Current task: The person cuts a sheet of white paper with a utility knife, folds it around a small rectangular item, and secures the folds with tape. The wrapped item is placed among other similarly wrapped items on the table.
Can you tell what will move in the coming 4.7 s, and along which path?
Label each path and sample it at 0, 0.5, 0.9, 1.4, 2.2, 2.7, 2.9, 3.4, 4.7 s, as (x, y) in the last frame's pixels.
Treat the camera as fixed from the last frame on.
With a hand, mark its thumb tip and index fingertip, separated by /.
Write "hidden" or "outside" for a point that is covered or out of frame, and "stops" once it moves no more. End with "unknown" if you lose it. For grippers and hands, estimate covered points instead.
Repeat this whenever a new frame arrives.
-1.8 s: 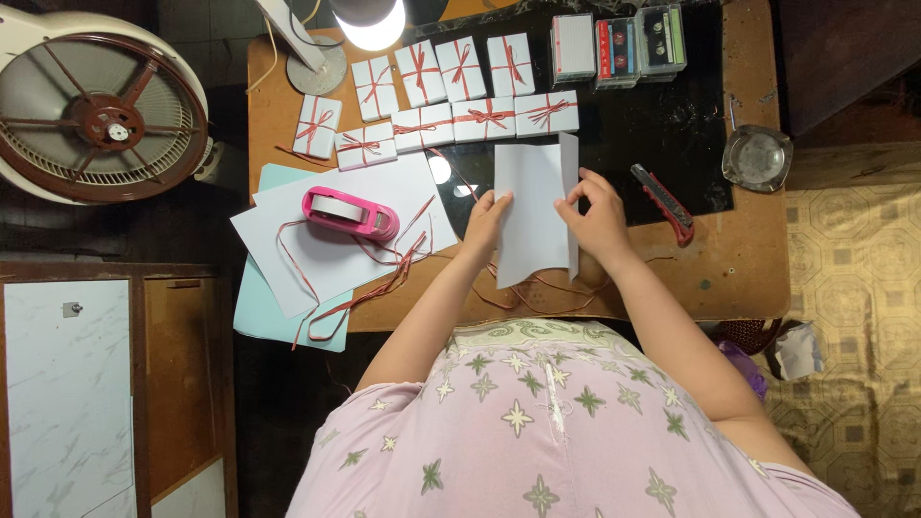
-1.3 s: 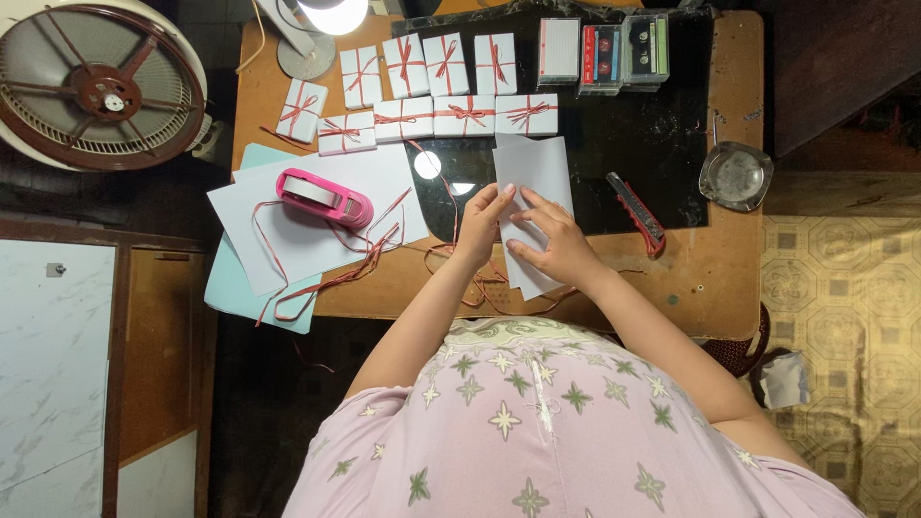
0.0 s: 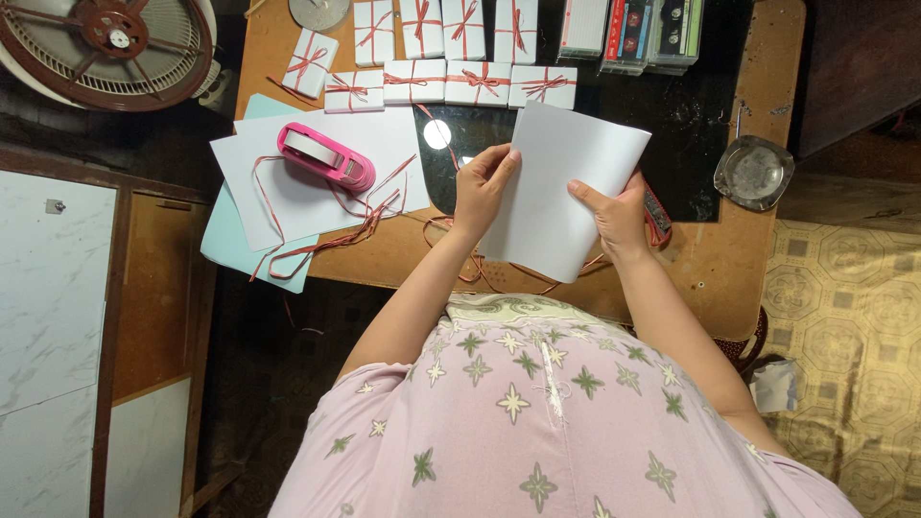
white paper sheet: (561, 187) (542, 188) (551, 199) (551, 199) (538, 216) (545, 203) (538, 210) (540, 188) (563, 212)
left hand: (516, 154)/(520, 148) (517, 156)/(518, 145) (529, 168)/(537, 151) (524, 160)/(526, 159) (515, 173)/(523, 164) (503, 171)/(507, 167) (511, 175)/(514, 170) (482, 150)/(488, 139) (548, 169)/(558, 123)
right hand: (571, 184)/(592, 157) (586, 162)/(639, 114) (564, 154)/(562, 145) (578, 147)/(581, 142) (572, 162)/(573, 136) (575, 165)/(570, 162) (554, 180)/(538, 167) (592, 152)/(576, 139) (576, 157)/(574, 137)

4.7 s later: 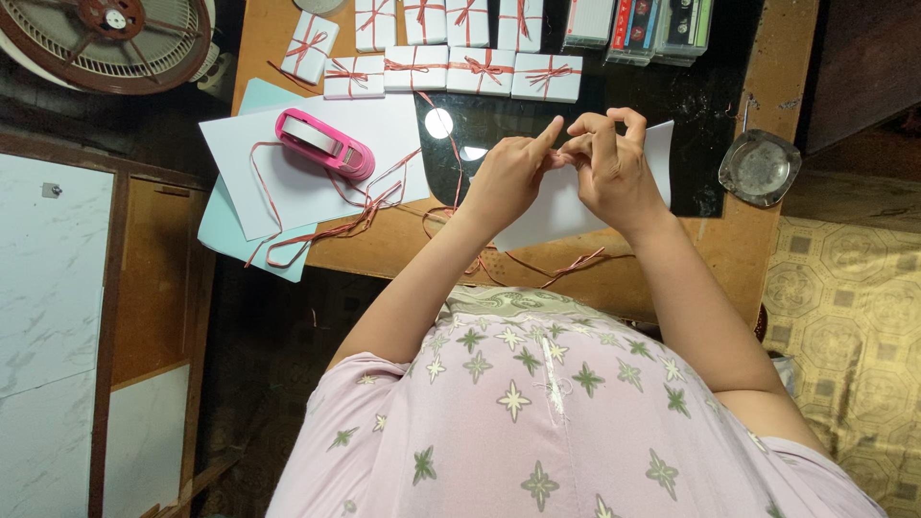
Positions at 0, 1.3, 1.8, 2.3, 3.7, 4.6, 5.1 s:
white paper sheet: (564, 204) (562, 144) (543, 140) (536, 154) (532, 147) (525, 142) (521, 132)
left hand: (550, 160)/(562, 113) (495, 141)/(494, 139) (478, 138)/(481, 138) (474, 141)/(476, 142) (466, 133)/(469, 133) (456, 126)/(458, 128) (452, 123)/(454, 124)
right hand: (579, 149)/(578, 128) (616, 125)/(604, 133) (616, 98)/(622, 107) (628, 84)/(628, 86) (575, 149)/(584, 166) (546, 178)/(554, 193) (542, 188)/(537, 193)

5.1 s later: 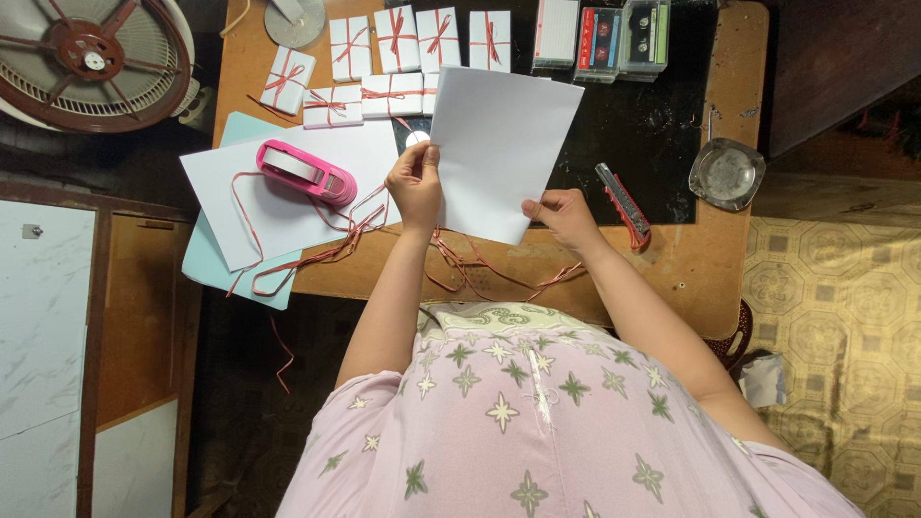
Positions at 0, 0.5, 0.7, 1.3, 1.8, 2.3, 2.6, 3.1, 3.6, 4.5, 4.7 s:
white paper sheet: (501, 151) (489, 152) (483, 146) (458, 138) (463, 145) (464, 145) (466, 145) (480, 150) (489, 155) (485, 144) (496, 174)
left hand: (433, 146)/(436, 146) (424, 149)/(425, 148) (421, 148)/(423, 148) (401, 147)/(405, 151) (403, 148)/(406, 150) (405, 148)/(408, 149) (407, 149)/(407, 147) (420, 152)/(420, 150) (425, 151)/(427, 150) (421, 148)/(392, 127) (491, 179)/(491, 146)
right hand: (524, 203)/(520, 208) (515, 213)/(527, 226) (516, 214)/(526, 223) (505, 201)/(513, 193) (497, 194)/(505, 198) (507, 168)/(512, 168) (515, 145)/(523, 153) (544, 115)/(548, 117) (566, 88)/(566, 91) (535, 151)/(547, 174) (517, 175)/(518, 179)

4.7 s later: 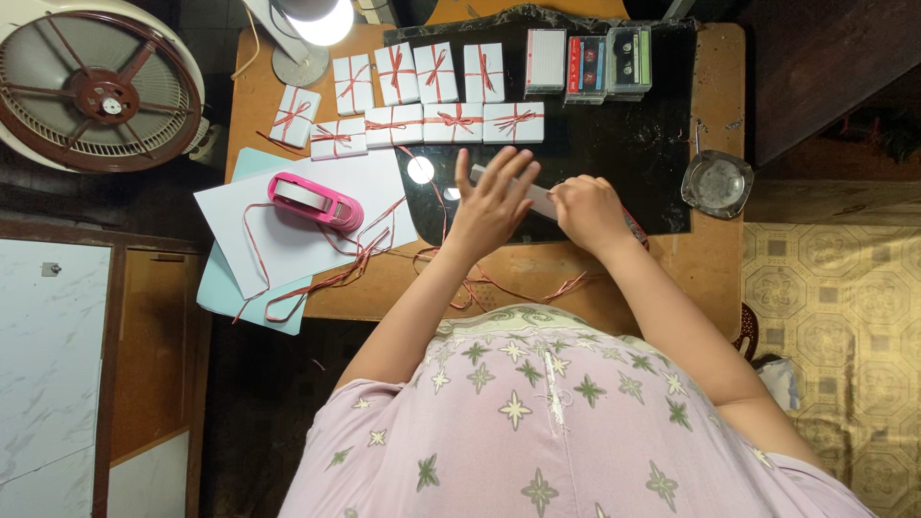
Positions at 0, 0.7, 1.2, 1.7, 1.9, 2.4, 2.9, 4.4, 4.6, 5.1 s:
white paper sheet: (532, 196) (511, 194) (526, 201) (549, 193) (543, 186) (534, 182) (505, 182) (477, 161) (483, 164) (508, 183)
red utility knife: (635, 227) (635, 227) (635, 227) (635, 227) (635, 227) (621, 213) (613, 205) (596, 187) (597, 186) (585, 186)
left hand: (530, 201)/(531, 170) (475, 184)/(477, 192) (514, 195)/(509, 199) (443, 177)/(440, 179) (470, 206)/(459, 172) (468, 191)/(483, 192) (471, 193)/(472, 186) (440, 174)/(439, 168) (448, 173)/(446, 165) (471, 176)/(469, 165)
right hand: (553, 196)/(554, 199) (572, 188)/(569, 193) (536, 199)/(539, 200) (593, 179)/(595, 179) (593, 167)/(592, 168) (582, 176)/(582, 180) (605, 228)/(626, 201) (615, 171)/(591, 171) (617, 165)/(594, 180) (617, 163)/(582, 183)

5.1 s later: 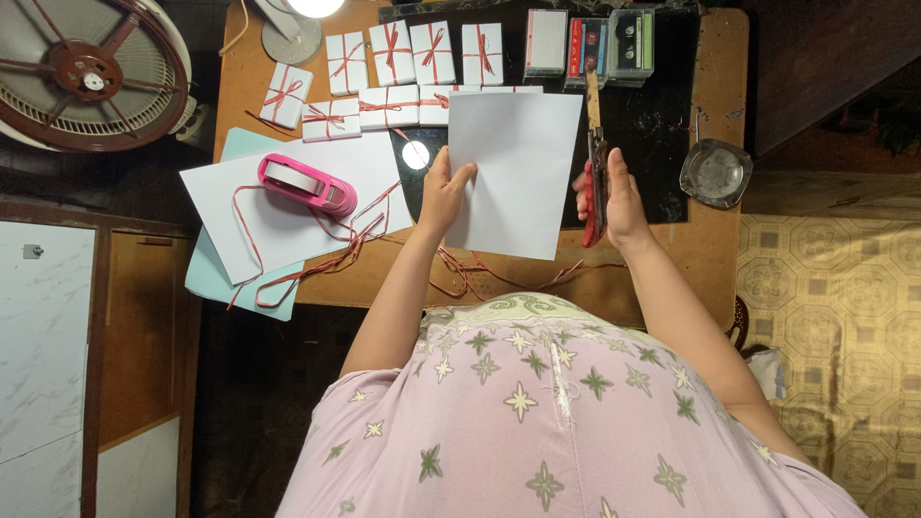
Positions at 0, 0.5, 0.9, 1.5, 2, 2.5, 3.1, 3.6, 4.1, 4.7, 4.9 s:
white paper sheet: (509, 173) (509, 176) (518, 171) (522, 172) (510, 195) (436, 140) (430, 138) (429, 134) (442, 134) (436, 120) (434, 117)
red utility knife: (594, 176) (605, 179) (599, 160) (608, 151) (588, 169) (576, 193) (573, 196) (576, 196) (569, 190) stops
left hand: (471, 164)/(469, 152) (471, 168)/(470, 158) (478, 162)/(479, 152) (490, 181)/(489, 173) (480, 178)/(481, 175) (415, 149)/(411, 150) (407, 151)/(403, 147) (405, 146)/(401, 143) (420, 145)/(416, 141) (432, 141)/(413, 133) (429, 139)/(411, 131)
right hand: (622, 153)/(585, 174) (617, 146)/(596, 181) (563, 177)/(581, 169) (568, 167)/(595, 157) (556, 191)/(575, 176) (566, 209)/(568, 175) (576, 210)/(564, 177) (577, 210)/(567, 177) (557, 204)/(557, 168) (559, 196)/(559, 162) (561, 196)/(562, 162)

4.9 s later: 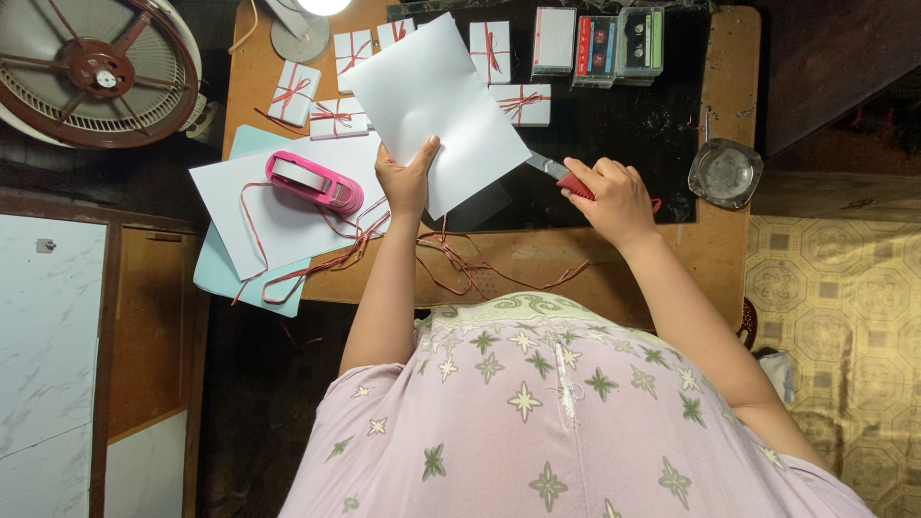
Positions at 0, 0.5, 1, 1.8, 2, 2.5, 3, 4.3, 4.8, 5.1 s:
white paper sheet: (439, 115) (443, 119) (454, 124) (466, 137) (459, 135) (472, 145) (473, 150) (476, 169) (470, 173) (481, 175)
red utility knife: (576, 183) (574, 182) (569, 185) (570, 184) (583, 176) (584, 177) (585, 173) (590, 163) stops
left hand: (434, 137)/(416, 129) (437, 140)/(421, 132) (445, 145)/(429, 133) (456, 155)/(442, 140) (448, 153)/(435, 137) (460, 162)/(448, 141) (461, 165)/(447, 141) (465, 181)/(453, 149) (457, 186)/(448, 159) (463, 188)/(455, 159)
right hand: (565, 195)/(567, 161) (567, 196)/(564, 161) (561, 196)/(557, 163) (563, 196)/(558, 163) (575, 190)/(571, 158) (576, 189)/(572, 157) (574, 186)/(572, 153) (581, 177)/(578, 140) stops

